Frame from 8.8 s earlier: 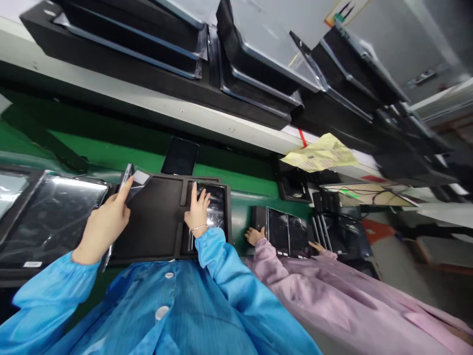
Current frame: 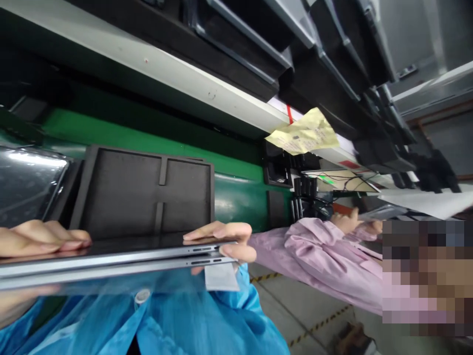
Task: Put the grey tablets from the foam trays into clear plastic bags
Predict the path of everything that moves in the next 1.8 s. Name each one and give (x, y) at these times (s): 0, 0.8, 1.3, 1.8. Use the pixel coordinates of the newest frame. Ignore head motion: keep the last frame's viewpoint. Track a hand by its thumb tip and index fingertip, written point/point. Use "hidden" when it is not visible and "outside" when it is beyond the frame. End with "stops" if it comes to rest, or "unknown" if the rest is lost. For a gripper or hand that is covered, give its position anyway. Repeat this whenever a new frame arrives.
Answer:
grey tablet in clear plastic sleeve: (122, 254) (105, 266) (121, 255) (155, 234)
grey tablet in clear plastic sleeve: (122, 270) (103, 282) (122, 267) (155, 248)

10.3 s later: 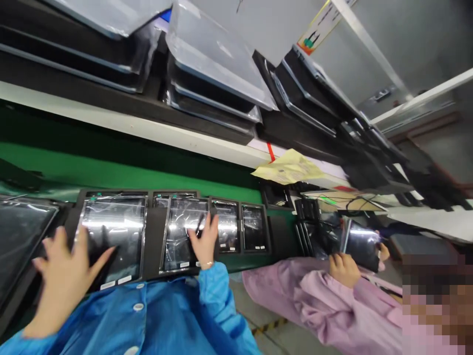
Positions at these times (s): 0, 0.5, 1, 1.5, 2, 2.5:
grey tablet in clear plastic sleeve: (112, 242) (93, 250) (86, 265) (72, 296) (102, 306) (112, 290)
grey tablet in clear plastic sleeve: (186, 234) (191, 232) (205, 230) (203, 272) (207, 281) (198, 279)
left hand: (122, 239)/(99, 219) (135, 245)/(132, 217) unknown
right hand: (189, 230)/(204, 216) (166, 248)/(181, 211) (204, 240)/(202, 216) (227, 270)/(234, 246) (230, 275)/(237, 252) (219, 274)/(226, 251)

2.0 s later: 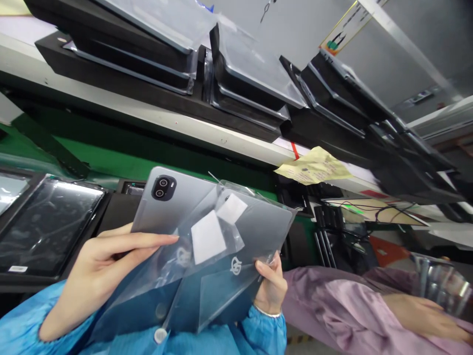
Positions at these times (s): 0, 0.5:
right hand: (253, 260)/(260, 241) (244, 257)/(250, 238)

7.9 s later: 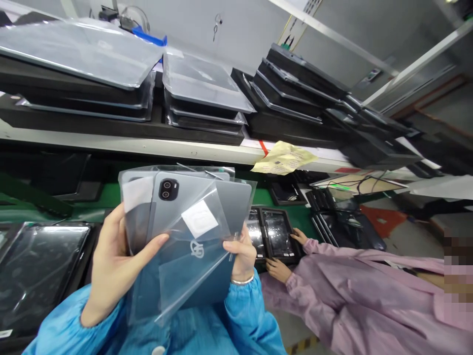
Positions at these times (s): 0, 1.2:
grey tablet in clear plastic sleeve: (198, 244) (198, 253)
left hand: (161, 230)/(133, 194) (148, 242)/(125, 209)
right hand: (220, 244)/(226, 217) (225, 261)/(226, 229)

